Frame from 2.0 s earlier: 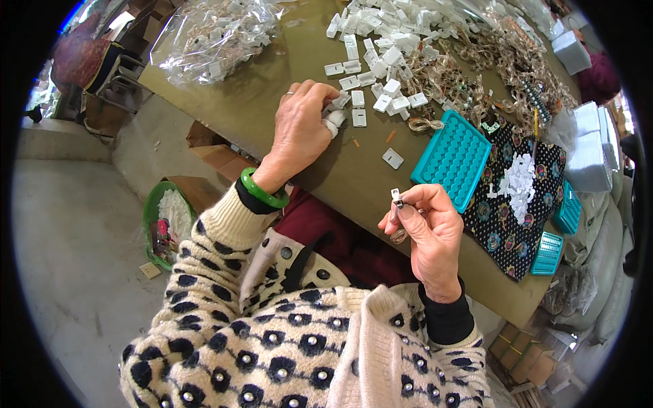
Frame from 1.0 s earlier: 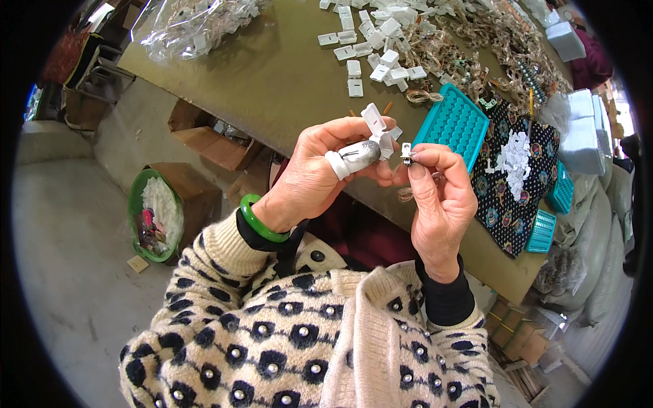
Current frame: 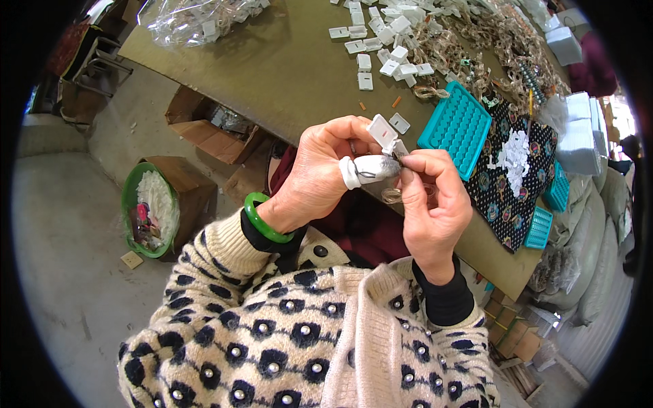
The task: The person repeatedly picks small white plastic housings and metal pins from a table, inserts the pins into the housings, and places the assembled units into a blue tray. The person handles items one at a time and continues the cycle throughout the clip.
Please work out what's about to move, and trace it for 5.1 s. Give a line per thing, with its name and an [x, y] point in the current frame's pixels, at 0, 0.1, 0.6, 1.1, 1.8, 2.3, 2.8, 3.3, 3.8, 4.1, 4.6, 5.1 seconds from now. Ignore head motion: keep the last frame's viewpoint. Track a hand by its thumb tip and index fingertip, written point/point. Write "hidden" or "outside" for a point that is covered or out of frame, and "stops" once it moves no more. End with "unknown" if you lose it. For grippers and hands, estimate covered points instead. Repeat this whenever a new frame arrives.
white hinged plastic housing: [387, 137] [391, 130] [397, 136] [401, 135] [392, 125] [376, 121] [369, 119] [367, 117] [390, 134] [400, 133] [398, 129] [416, 128]
small circuit module with coiled wire: [394, 173] [394, 177] [404, 178] [402, 175] [401, 154] [394, 158] [390, 159] [389, 159] [406, 182] [411, 186] [411, 173] [419, 168]
empty teal plastic tray: [456, 129] [456, 129] [456, 129] [456, 129] [461, 124] [552, 150] [543, 227] [541, 221] [540, 228] stops
left hand: [384, 163]/[386, 140] [388, 157]/[386, 138] [387, 138]/[396, 134] [396, 144]/[394, 119] [387, 139]/[392, 124] [371, 135]/[379, 124] [371, 134]/[370, 123] [368, 134]/[368, 120] [386, 147]/[390, 131] [399, 141]/[399, 133] [401, 136]/[400, 132] [410, 142]/[416, 127]
right hand: [405, 169]/[407, 160] [405, 170]/[406, 161] [408, 164]/[418, 160] [405, 164]/[416, 158] [450, 162]/[456, 161] [565, 187]/[563, 182] [540, 244]/[542, 248] [532, 214]/[532, 221] [532, 185]/[529, 187] [485, 116]/[487, 108] [491, 125]/[492, 122] [480, 127]/[481, 123]

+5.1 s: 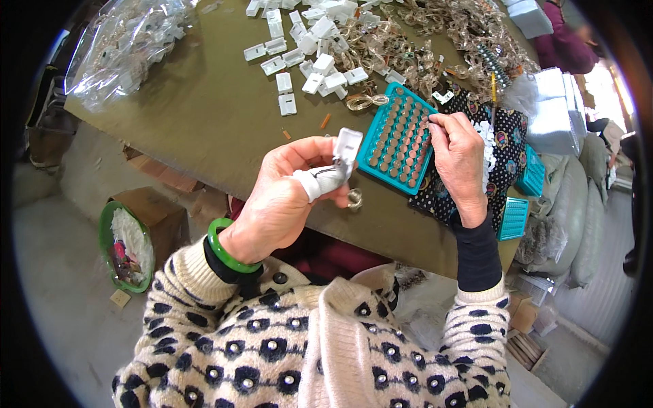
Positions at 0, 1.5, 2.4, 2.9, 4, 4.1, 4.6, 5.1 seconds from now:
white hinged plastic housing: [346, 153] [347, 161] [368, 159] [359, 161] [353, 180] [355, 181] [357, 187] [353, 205]
small circuit module with coiled wire: [353, 198] [349, 208] [358, 198] [343, 206] [328, 233] [331, 234] [342, 235] [337, 244]
silver button battery: [428, 124] [346, 172] hidden hidden hidden hidden hidden hidden
silver button battery: hidden hidden [395, 166] [365, 169] hidden hidden hidden hidden
left hand: [338, 172]/[348, 149] [345, 179]/[345, 164] [348, 167]/[363, 149] [340, 173]/[351, 158] [325, 183]/[340, 172] [326, 184]/[341, 173] [333, 187]/[343, 174] [340, 195]/[334, 201]
right hand: [434, 126]/[434, 121] [364, 192]/[357, 174] [402, 167]/[406, 158] [371, 171]/[377, 165] [370, 167]/[372, 149] [371, 169]/[374, 154] [355, 202]/[358, 180] [342, 212]/[353, 190]

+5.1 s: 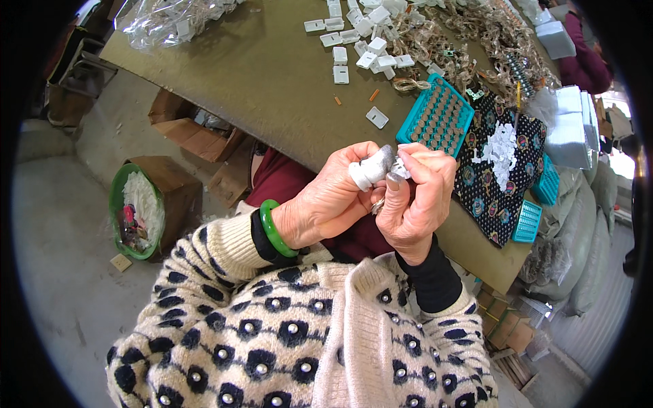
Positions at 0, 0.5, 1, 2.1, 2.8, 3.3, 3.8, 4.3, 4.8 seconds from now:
white hinged plastic housing: [399, 167] [393, 165] [375, 149] [400, 168] [395, 161] [389, 160] [390, 158] [379, 119] hidden
small circuit module with coiled wire: [379, 205] [366, 200] hidden [418, 170] [409, 162] [401, 163] [387, 165] [375, 167] [379, 174]
small circuit module with coiled wire: [410, 85] [410, 85] [410, 85] [410, 85] [410, 85] [410, 85] [410, 85] [401, 82] [438, 52]
left hand: [388, 157]/[380, 163] [381, 159]/[375, 163] [359, 147]/[363, 131] [390, 158]/[403, 148] [378, 152]/[392, 140] [375, 155]/[389, 140] [381, 150]/[388, 138] [369, 118]/[375, 113] [373, 129]/[384, 124]
right hand: [388, 171]/[401, 151] [375, 165]/[393, 152] [449, 178]/[456, 160] [427, 173]/[435, 169] [409, 161]/[415, 159] [401, 162]/[409, 160] [403, 158]/[405, 153] [420, 85]/[414, 77] [451, 41]/[449, 45]

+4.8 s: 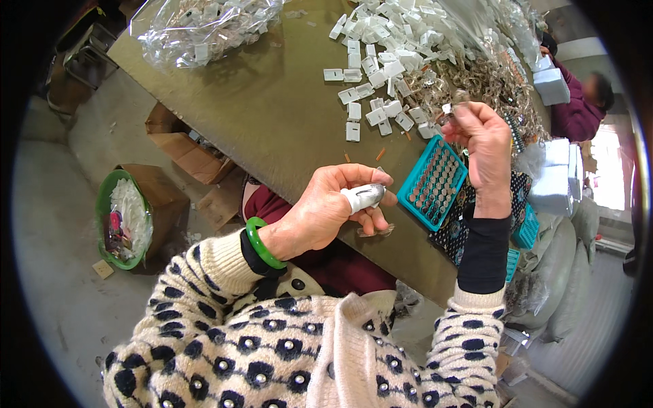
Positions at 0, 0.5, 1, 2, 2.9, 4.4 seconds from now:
white hinged plastic housing: hidden hidden hidden [371, 162] [350, 161] [380, 159]
small circuit module with coiled wire: [377, 230] [385, 209] hidden hidden hidden hidden
small circuit module with coiled wire: [445, 115] [436, 122] [423, 138] [425, 180] [398, 174] [423, 178]
left hand: [377, 188]/[387, 183] [376, 178]/[381, 180] [374, 165]/[379, 159] [396, 171]/[399, 154] [383, 167]/[382, 158] [415, 179]/[410, 164]
right hand: [459, 106]/[456, 108] [451, 112]/[451, 113] [447, 130]/[441, 131] [433, 163]/[434, 151] [407, 181]/[418, 175] [416, 182]/[428, 164]

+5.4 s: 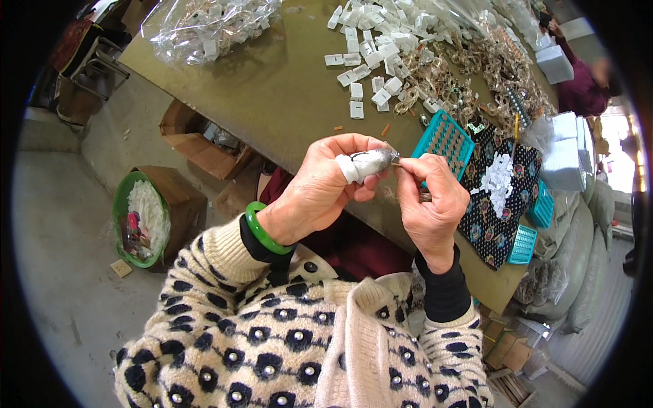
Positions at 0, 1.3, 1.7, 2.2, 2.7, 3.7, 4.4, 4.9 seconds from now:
small circuit module with coiled wire: [404, 167] [401, 182] [409, 178] [405, 184] [394, 192] [395, 178] [387, 175] [372, 167]
white hinged plastic housing: [356, 101] [356, 101] [357, 87] [394, 144] [392, 153] [377, 137] [378, 144] [363, 134]
left hand: [380, 152]/[385, 152] [342, 101]/[370, 89] [339, 91]/[359, 79] [375, 155]/[390, 136] [379, 174]/[384, 147] [373, 151]/[370, 140] [372, 152]/[375, 143] [357, 141]/[366, 125]
right hand: [400, 169]/[404, 164] [409, 173]/[409, 168] [421, 165]/[416, 163] [414, 167]/[419, 163] [400, 176]/[401, 174] [384, 177]/[393, 171] [391, 170]/[399, 172] [376, 172]/[377, 174]

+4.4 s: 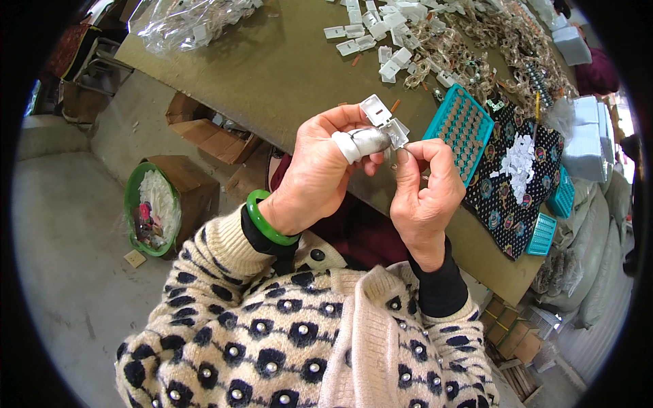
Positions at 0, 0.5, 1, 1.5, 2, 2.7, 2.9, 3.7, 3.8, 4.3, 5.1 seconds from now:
white hinged plastic housing: hidden hidden [357, 158] hidden hidden [401, 146] [396, 145] [392, 156] [389, 157] hidden hidden
small circuit module with coiled wire: [397, 155] [379, 146] [387, 169] [394, 192] [416, 191] hidden hidden hidden hidden [429, 199] [438, 180]
white hinged plastic housing: [385, 120] [368, 110] [401, 147] [391, 146] [415, 145] [432, 138] [428, 135] [429, 143] [426, 144] [431, 151] [447, 146]
silver button battery: hidden hidden hidden hidden hidden [471, 145] [470, 139] [422, 151] hidden hidden hidden
left hand: [378, 130]/[382, 120] [359, 117]/[371, 99] [384, 168]/[390, 146] [387, 157]/[395, 144] [419, 158]/[417, 148] [421, 154]/[428, 132] [420, 155]/[423, 130] [420, 164]/[420, 145] [418, 164]/[415, 144] [426, 155]/[426, 149] [429, 155]/[438, 140]
right hand: [401, 150]/[410, 152] [384, 152]/[387, 154] [396, 158]/[392, 142] [490, 140]/[492, 132] [486, 149]/[490, 148] [475, 147]/[478, 146] [476, 144]/[478, 144] [414, 179]/[426, 152] [413, 178]/[421, 154] [479, 157]/[477, 146] [463, 165]/[473, 160]

